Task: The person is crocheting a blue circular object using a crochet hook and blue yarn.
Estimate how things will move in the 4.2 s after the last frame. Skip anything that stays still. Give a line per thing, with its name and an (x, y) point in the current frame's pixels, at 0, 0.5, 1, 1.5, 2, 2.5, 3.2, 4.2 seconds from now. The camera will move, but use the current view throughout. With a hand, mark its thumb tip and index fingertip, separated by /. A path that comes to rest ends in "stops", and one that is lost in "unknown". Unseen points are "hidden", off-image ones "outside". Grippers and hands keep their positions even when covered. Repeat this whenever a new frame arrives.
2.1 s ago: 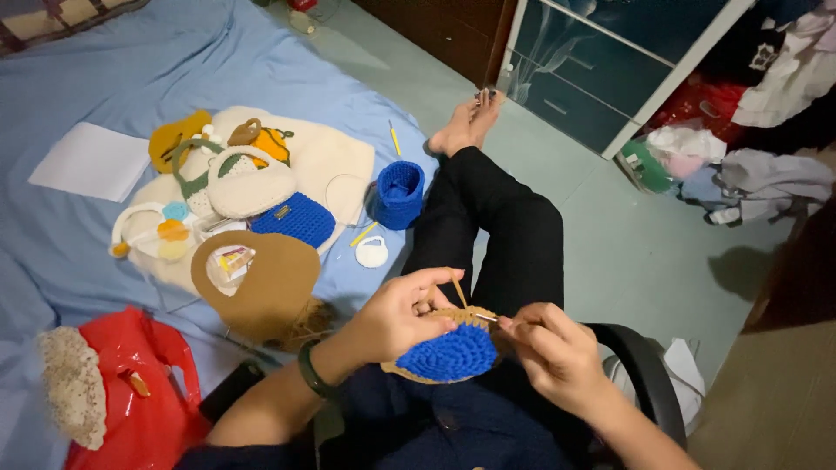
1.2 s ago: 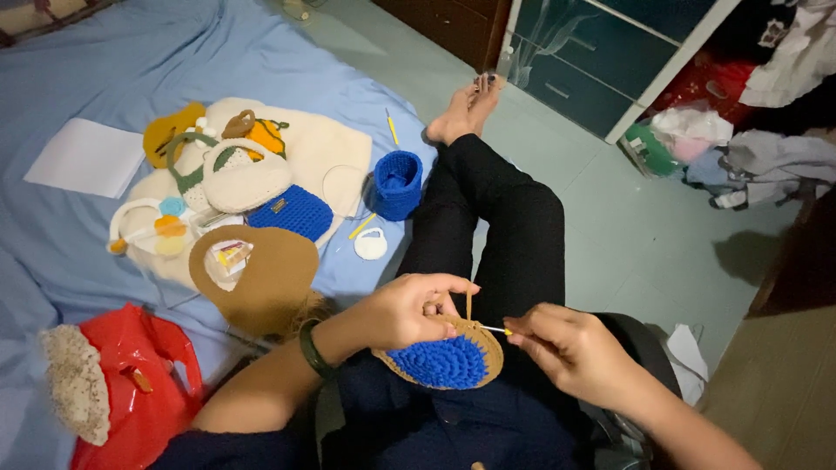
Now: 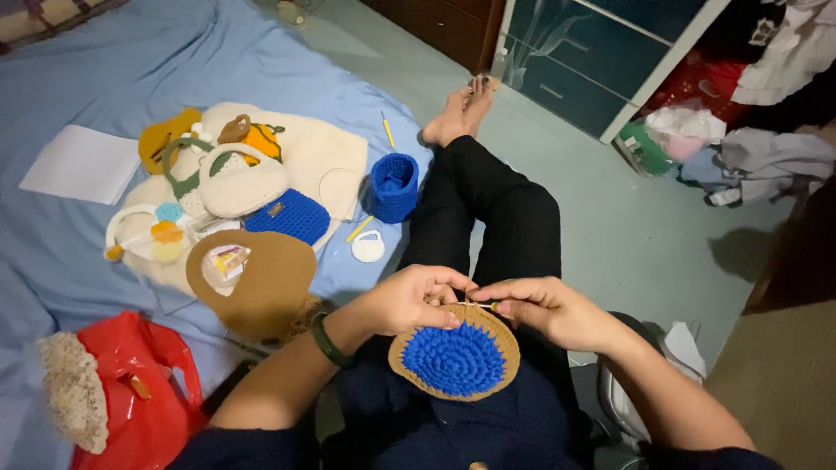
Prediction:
blue crocheted circle with tan border: (455, 354) (459, 352) (464, 286) (422, 345) (436, 361) (444, 364) (440, 356) (443, 363)
yellow-handled crochet hook: (489, 305) (490, 306) (490, 279) (472, 302) (491, 320) (510, 326) (489, 311) (484, 324)
left hand: (456, 325)/(472, 290) (463, 328)/(476, 295) (467, 286)/(467, 248) (434, 316)/(445, 279) (455, 339)/(478, 306) (465, 344)/(490, 320) (457, 327)/(469, 298) (456, 336)/(468, 309)
right hand: (504, 310)/(478, 300) (506, 311)/(479, 305) (500, 285)/(482, 271) (488, 309)/(475, 302) (519, 318)/(502, 316) (529, 324)/(519, 326) (500, 309)/(498, 324) (490, 340)/(498, 344)

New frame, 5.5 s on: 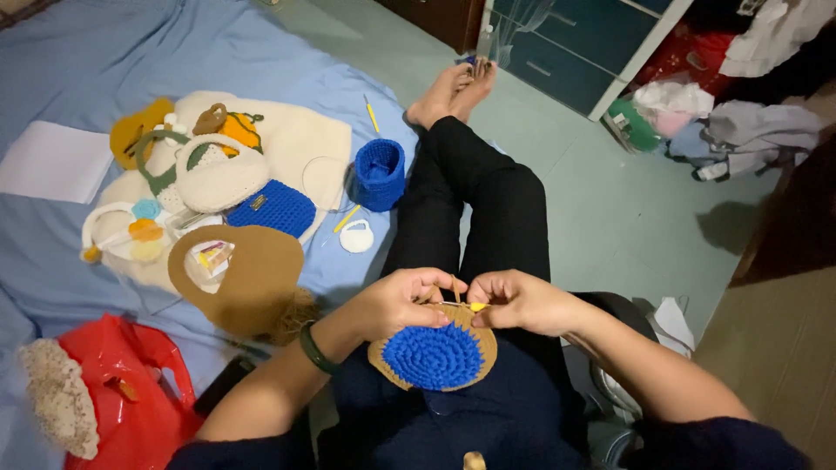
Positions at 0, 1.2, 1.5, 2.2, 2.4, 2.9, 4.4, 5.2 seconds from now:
blue crocheted circle with tan border: (434, 351) (440, 360) (440, 357) (444, 354) (443, 351) (445, 356) (448, 358) (460, 304)
yellow-handled crochet hook: (472, 305) (475, 326) (473, 317) (479, 309) (478, 306) (488, 316) (488, 322) (493, 294)
left hand: (446, 324)/(454, 292) (448, 336)/(463, 307) (452, 333)/(461, 303) (454, 334)/(464, 292) (453, 329)/(465, 289) (458, 332)/(469, 299) (452, 339)/(468, 306) (453, 310)/(460, 271)
right hand: (472, 322)/(482, 320) (484, 346)/(488, 344) (483, 330)/(488, 332) (481, 322)/(490, 325) (485, 314)/(474, 295) (504, 325)/(476, 319) (524, 345)/(482, 322) (500, 315)/(475, 291)

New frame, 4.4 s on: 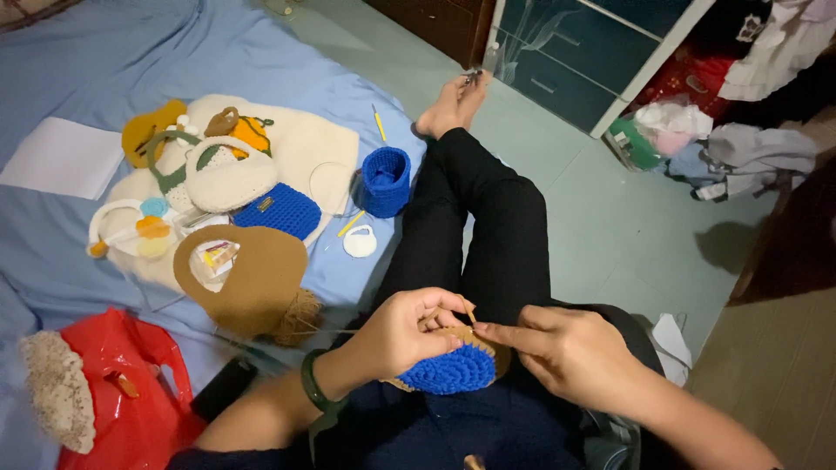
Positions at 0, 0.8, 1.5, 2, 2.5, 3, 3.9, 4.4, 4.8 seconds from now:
blue crocheted circle with tan border: (449, 364) (463, 311) (436, 330) (437, 345) (467, 285) (429, 336) (435, 365) stops
yellow-handled crochet hook: (490, 329) (495, 301) (498, 299) (486, 320) (478, 287) (462, 301) (497, 333) (477, 318) (474, 327)
left hand: (454, 346)/(470, 313) (456, 317)/(464, 278) (440, 307)/(450, 270) (440, 327)/(457, 300) (454, 303)/(459, 265) (429, 323)/(450, 300) (451, 359)/(473, 346) (450, 345)/(462, 326) (460, 343)/(459, 336)
right hand: (525, 353)/(484, 330) (502, 322)/(478, 298) (494, 313)/(476, 292) (504, 328)/(482, 313) (490, 304)/(476, 284) (475, 313)/(468, 302) (517, 324)/(510, 328) (501, 324)/(475, 314) (507, 331)/(475, 329)

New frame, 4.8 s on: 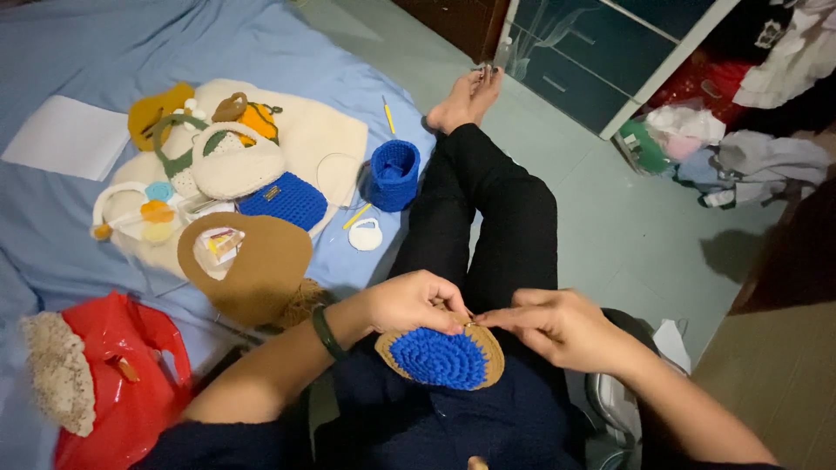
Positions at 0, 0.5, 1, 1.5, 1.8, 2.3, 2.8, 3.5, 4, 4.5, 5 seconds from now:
blue crocheted circle with tan border: (440, 354) (440, 358) (436, 356) (485, 264) (475, 279) (453, 318) (452, 335) (467, 289) (424, 345) (421, 357) (428, 364)
yellow-handled crochet hook: (481, 321) (496, 323) (501, 325) (500, 317) (499, 311) (497, 302) (482, 307) (470, 287) (466, 302) (494, 313) (496, 334)
left hand: (466, 336)/(465, 329) (456, 336)/(463, 333) (453, 332)/(458, 329) (464, 290)/(461, 268) (459, 297)/(454, 273) (441, 310)/(456, 290) (445, 318)/(457, 306) (461, 303)/(452, 267) (444, 326)/(451, 315) (442, 341)/(451, 333) (452, 363)/(458, 354)
right hand: (515, 326)/(483, 323) (519, 341)/(480, 320) (507, 342)/(478, 311) (494, 305)/(479, 277) (485, 301)/(476, 279) (492, 306)/(487, 298) (499, 318)/(477, 289) (481, 304)/(467, 285) (487, 317)/(477, 299) (503, 322)/(485, 310) (517, 331)/(500, 337)

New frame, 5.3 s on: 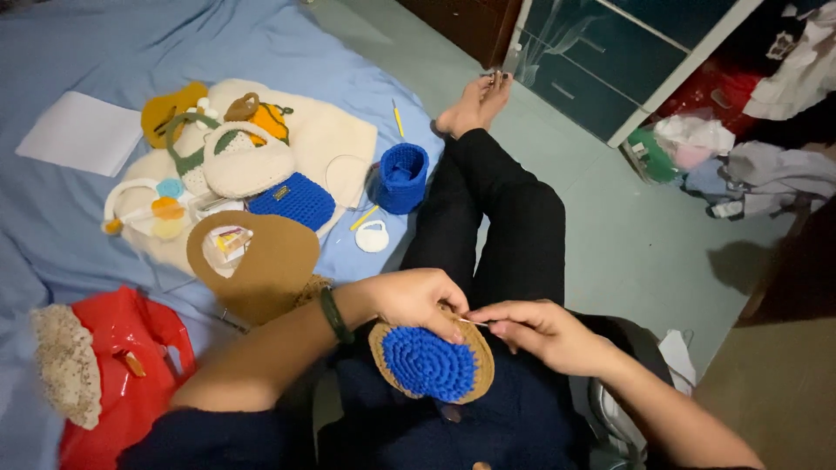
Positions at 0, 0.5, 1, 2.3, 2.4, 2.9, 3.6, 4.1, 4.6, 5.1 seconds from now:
blue crocheted circle with tan border: (431, 358) (434, 361) (434, 363) (485, 271) (485, 272) (450, 332) (451, 340) (479, 288) (438, 336) (426, 354)
yellow-handled crochet hook: (479, 324) (474, 321) (501, 326) hidden hidden (506, 304) (488, 309) (482, 287) (469, 300) (489, 315)
left hand: (457, 347)/(452, 338) (455, 342)/(455, 336) (448, 343)/(455, 336) (468, 295)/(463, 276) (468, 296)/(465, 277) (456, 313)/(466, 288) (455, 320)/(464, 311) (465, 296)/(469, 261) (443, 320)/(457, 302) (446, 338)/(458, 326)
right hand: (502, 329)/(479, 323) (510, 323)/(479, 323) (516, 343)/(477, 323) (498, 307)/(482, 277) (492, 309)/(480, 281) (505, 310)/(482, 291) (506, 324)/(482, 299) (500, 308)/(485, 286) (484, 312)/(479, 302) (514, 317)/(500, 309)

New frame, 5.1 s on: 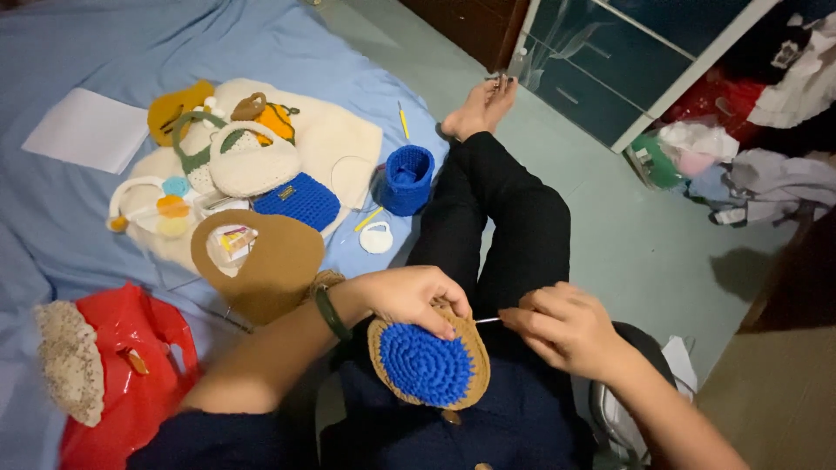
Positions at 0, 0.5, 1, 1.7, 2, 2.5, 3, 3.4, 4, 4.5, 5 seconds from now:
blue crocheted circle with tan border: (428, 358) (437, 366) (442, 361) (443, 371) (441, 368) (450, 344) (490, 288) (471, 320) (457, 341) (470, 323) (448, 344)
yellow-handled crochet hook: (492, 320) (505, 334) (480, 318) (487, 334) (484, 331) (509, 325) (494, 308) (484, 296) (490, 320) (482, 305) (493, 310)
left hand: (449, 341)/(460, 330) (464, 354)/(471, 346) (464, 341)/(466, 332) (459, 348)/(464, 344) (459, 346)/(461, 338) (466, 326)/(463, 321) (481, 303)/(477, 291) (475, 318)/(479, 298) (459, 324)/(479, 322) (470, 315)/(485, 272) (461, 320)/(474, 307)
right hand: (517, 322)/(504, 314) (525, 329)/(513, 336) (510, 326)/(481, 321) (530, 351)/(487, 335) (526, 354)/(485, 331) (506, 332)/(488, 309) (513, 318)/(493, 284) (510, 321)/(496, 299) (536, 342)/(492, 317) (511, 326)/(486, 301) (505, 320)/(502, 310)

